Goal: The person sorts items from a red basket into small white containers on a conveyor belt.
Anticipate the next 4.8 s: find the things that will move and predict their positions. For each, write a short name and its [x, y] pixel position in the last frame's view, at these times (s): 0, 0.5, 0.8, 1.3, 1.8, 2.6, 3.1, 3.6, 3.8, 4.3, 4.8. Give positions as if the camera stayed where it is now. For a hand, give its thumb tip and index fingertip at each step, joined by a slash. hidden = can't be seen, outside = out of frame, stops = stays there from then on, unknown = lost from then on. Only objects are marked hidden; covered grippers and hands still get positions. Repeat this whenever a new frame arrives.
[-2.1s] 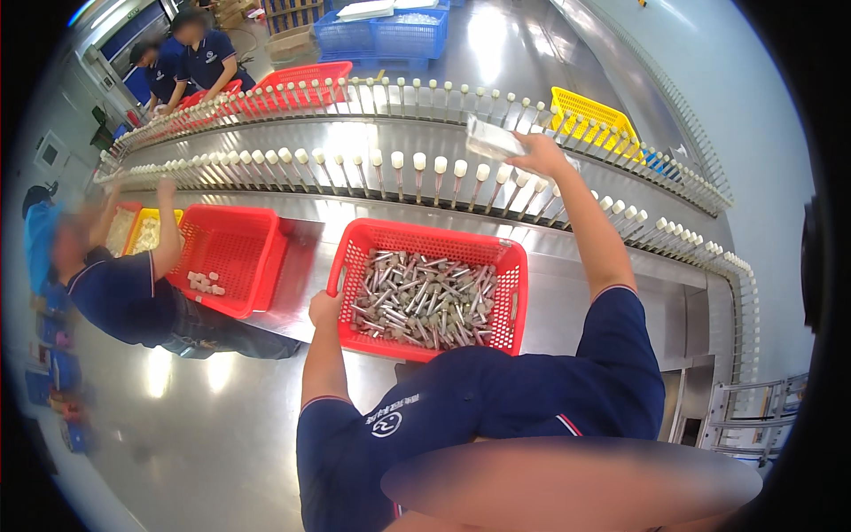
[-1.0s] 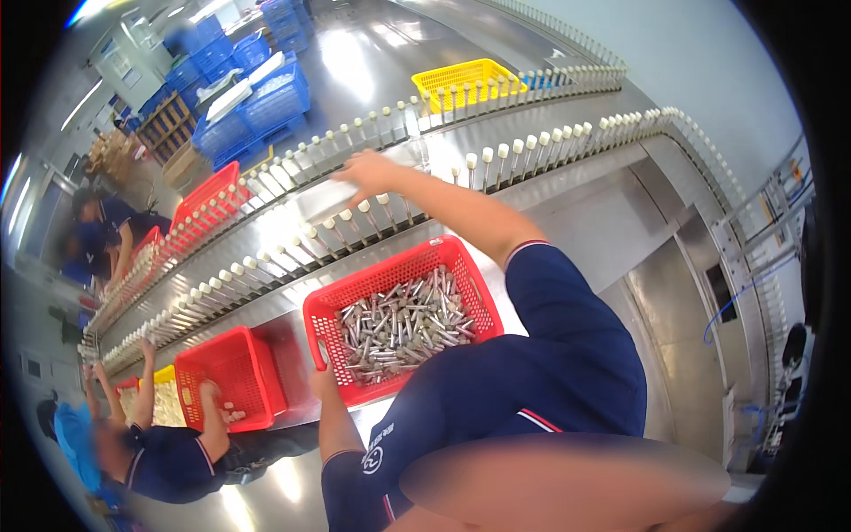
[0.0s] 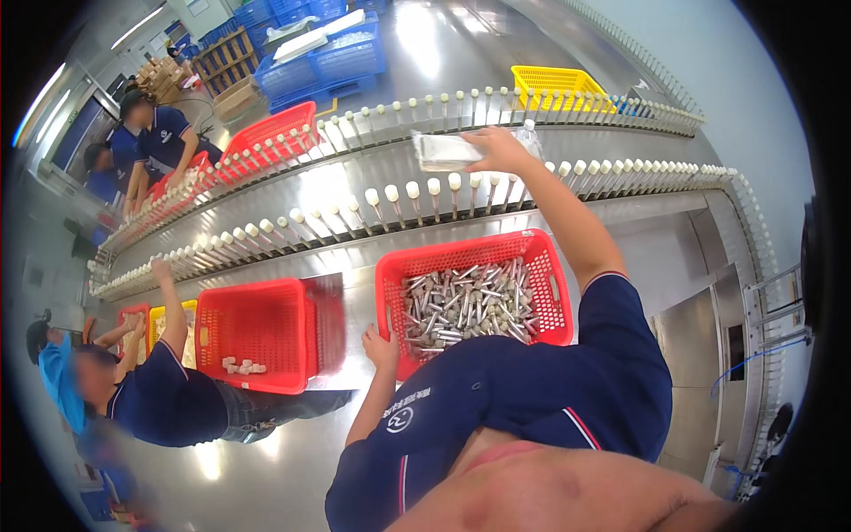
white wrapped rectangular block: [448, 152] [463, 166] [519, 162] [506, 167] [501, 128] [472, 137] [465, 170] [442, 148] [446, 171] [436, 126] [456, 166]
metal peg with olive tip: hidden hidden hidden hidden hidden [550, 184] [529, 190] [540, 226] [528, 278] hidden hidden
left hand: [391, 330]/[375, 327] [458, 192]/[452, 163] [491, 183]/[497, 148] [482, 189]/[482, 153] [476, 154]/[478, 115] [447, 167]/[454, 127] [439, 196]/[449, 160] [415, 179]/[424, 138] [421, 199]/[431, 161] [404, 155]/[418, 114] [425, 191]/[438, 156]
right hand: [469, 171]/[462, 135] [474, 165]/[472, 145] [535, 232]/[536, 213] [547, 322]/[563, 299] [551, 321]/[563, 297] [543, 289]/[546, 277] [511, 200]/[511, 192] [523, 234]/[522, 228] [522, 293]/[516, 282] [552, 304]/[553, 277] [556, 298]/[554, 274]

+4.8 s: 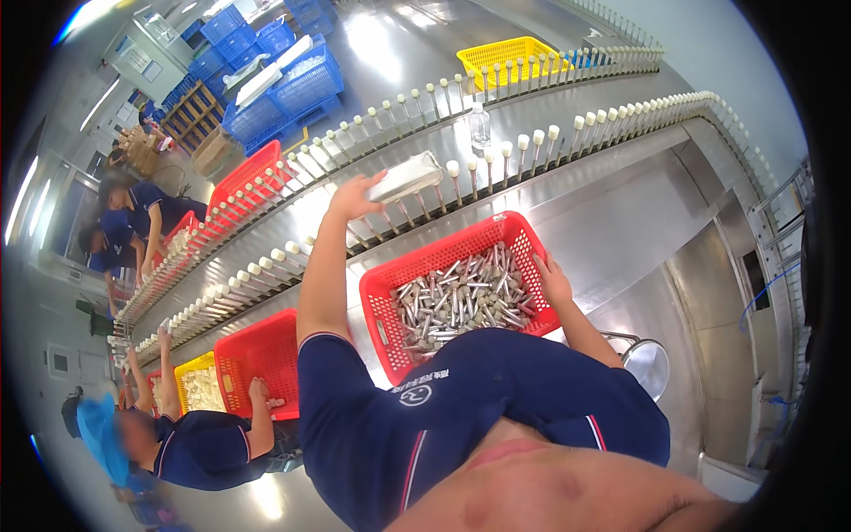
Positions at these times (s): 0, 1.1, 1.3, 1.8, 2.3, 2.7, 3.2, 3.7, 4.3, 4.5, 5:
white wrapped rectangular block: [404, 178] [379, 157] [380, 158] [404, 175] [387, 175] [386, 164] [393, 186] [369, 167] [382, 168] [370, 189] [381, 178]
left hand: [381, 211]/[384, 173] [360, 195]/[360, 154] [358, 195]/[359, 153] [384, 206]/[386, 167] [370, 209]/[371, 169] [368, 200]/[366, 161] [373, 215]/[375, 178] [354, 202]/[353, 163] [364, 203]/[365, 164] [358, 217]/[359, 180] [363, 211]/[364, 173]
right hand: [543, 279]/[536, 256] [550, 276]/[546, 250] [551, 277]/[548, 250] stops

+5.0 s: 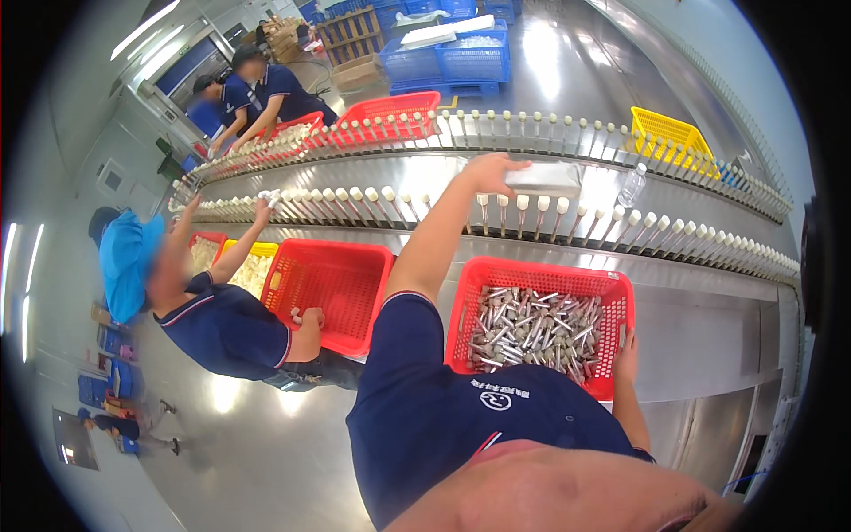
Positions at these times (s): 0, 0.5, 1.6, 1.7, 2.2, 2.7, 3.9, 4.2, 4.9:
white wrapped rectangular block: [541, 178] [535, 195] [526, 186] [541, 183] [548, 188] [546, 186] [562, 195] [579, 177] [579, 183]
left hand: [509, 198]/[528, 165] [503, 210]/[522, 179] [502, 206]/[517, 174] [511, 202]/[525, 171] [507, 203]/[523, 170] [520, 201]/[539, 171] [530, 209]/[547, 179] [545, 195]/[563, 163] [548, 203]/[565, 171]
right hand: [621, 348]/[633, 327] [620, 349]/[630, 330] [753, 343]/[760, 320] unknown

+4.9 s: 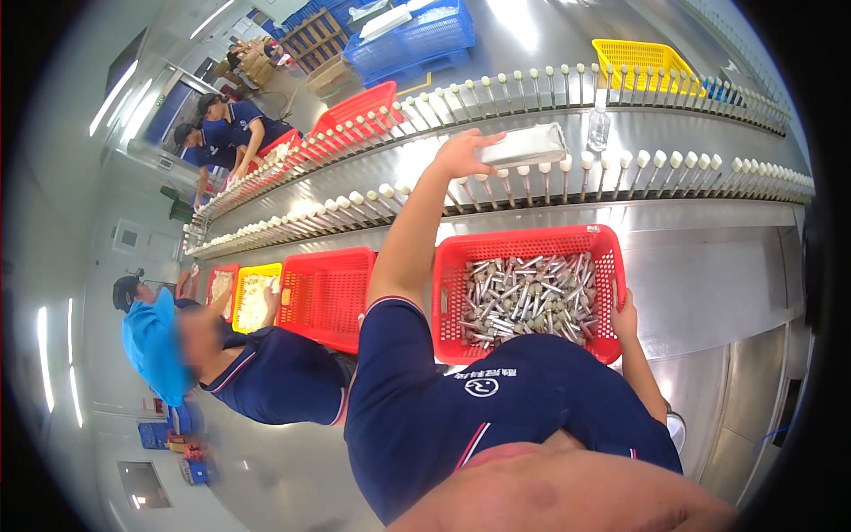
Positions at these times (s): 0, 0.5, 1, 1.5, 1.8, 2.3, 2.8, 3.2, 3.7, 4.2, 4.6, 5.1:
white wrapped rectangular block: [521, 146] [509, 160] [502, 160] [500, 150] [505, 159] [477, 161] [480, 149] [501, 156] [531, 156] [564, 158] [608, 142] [604, 157]
metal peg with olive tip: hidden hidden hidden hidden hidden hidden hidden hidden [437, 193] [518, 184] [561, 184] [544, 194]
metal peg with olive tip: hidden hidden hidden hidden hidden hidden hidden hidden [400, 201] [400, 201] [400, 201] [537, 177]
left hand: [491, 175]/[504, 137] [481, 187]/[490, 150] [475, 186]/[484, 150] [473, 182]/[482, 145] [478, 187]/[487, 151] [451, 189]/[459, 153] [453, 180]/[460, 142] [474, 186]/[482, 148] [536, 171]/[528, 124] [530, 181]/[527, 178] [566, 187]/[561, 182] [557, 194]/[558, 191]
right hand: [616, 307]/[625, 287] [617, 307]/[624, 287] [617, 308]/[626, 290] [619, 307]/[627, 288] [619, 306]/[627, 288] [619, 310]/[627, 291] [619, 309]/[626, 291] [612, 300]/[627, 270] [557, 177]/[548, 132] [594, 175]/[586, 134] [628, 173]/[624, 131] [632, 181]/[623, 139]

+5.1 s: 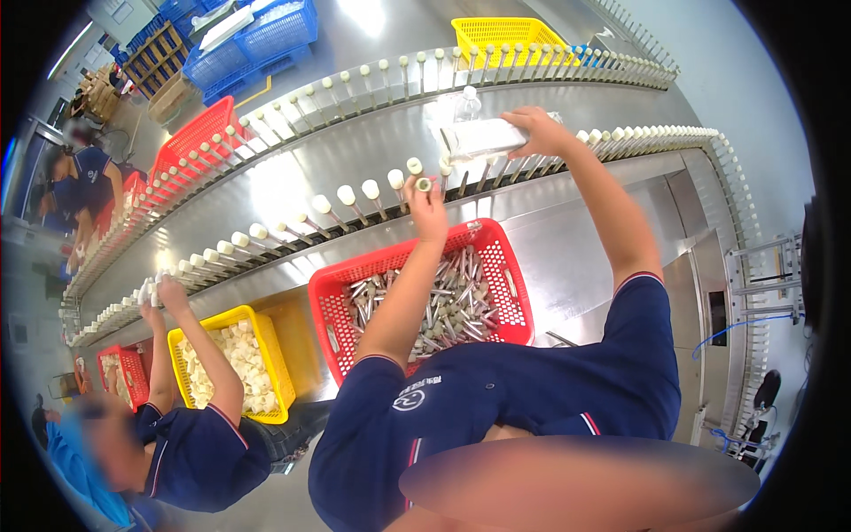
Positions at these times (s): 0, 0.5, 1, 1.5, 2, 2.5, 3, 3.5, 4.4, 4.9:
white wrapped rectangular block: [484, 138] [466, 133] [454, 131] [455, 136] [450, 135] [428, 147] [404, 154] [396, 143] [399, 162] [398, 144]
metal peg with olive tip: [424, 189] [421, 303] hidden hidden hidden hidden hidden hidden hidden hidden
metal peg with olive tip: [415, 172] [414, 300] hidden hidden hidden hidden hidden hidden hidden hidden
left hand: [437, 185]/[437, 182] [431, 319]/[426, 315] [356, 335]/[338, 324] [331, 334]/[321, 335] stops
right hand: [518, 158]/[505, 116] [503, 153]/[492, 112] [491, 152]/[477, 110] [490, 161]/[476, 120] [484, 155]/[465, 113] [464, 161]/[449, 123] [446, 165]/[425, 127] [436, 160]/[412, 121] [435, 177]/[415, 135] [430, 164]/[420, 120]

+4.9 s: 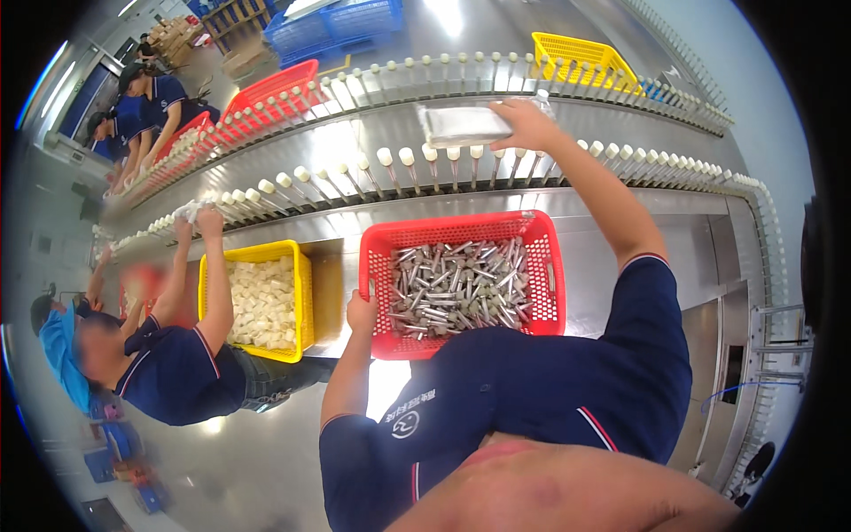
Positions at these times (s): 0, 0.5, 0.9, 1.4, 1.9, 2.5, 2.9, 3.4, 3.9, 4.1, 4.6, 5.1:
white wrapped rectangular block: [468, 125] [498, 128] [468, 142] [492, 115] [486, 135] [453, 143] [476, 129] [464, 141] [483, 111] [468, 117] [494, 121] [483, 127]
right hand: [495, 148]/[491, 107] [524, 149]/[519, 109] [498, 154]/[493, 116] [521, 136]/[515, 97] [512, 154]/[507, 118] [484, 152]/[474, 115] [505, 145]/[495, 107] [494, 156]/[484, 119] [511, 133]/[505, 93] [497, 141]/[493, 102] [519, 142]/[515, 109] [511, 149]/[503, 113]

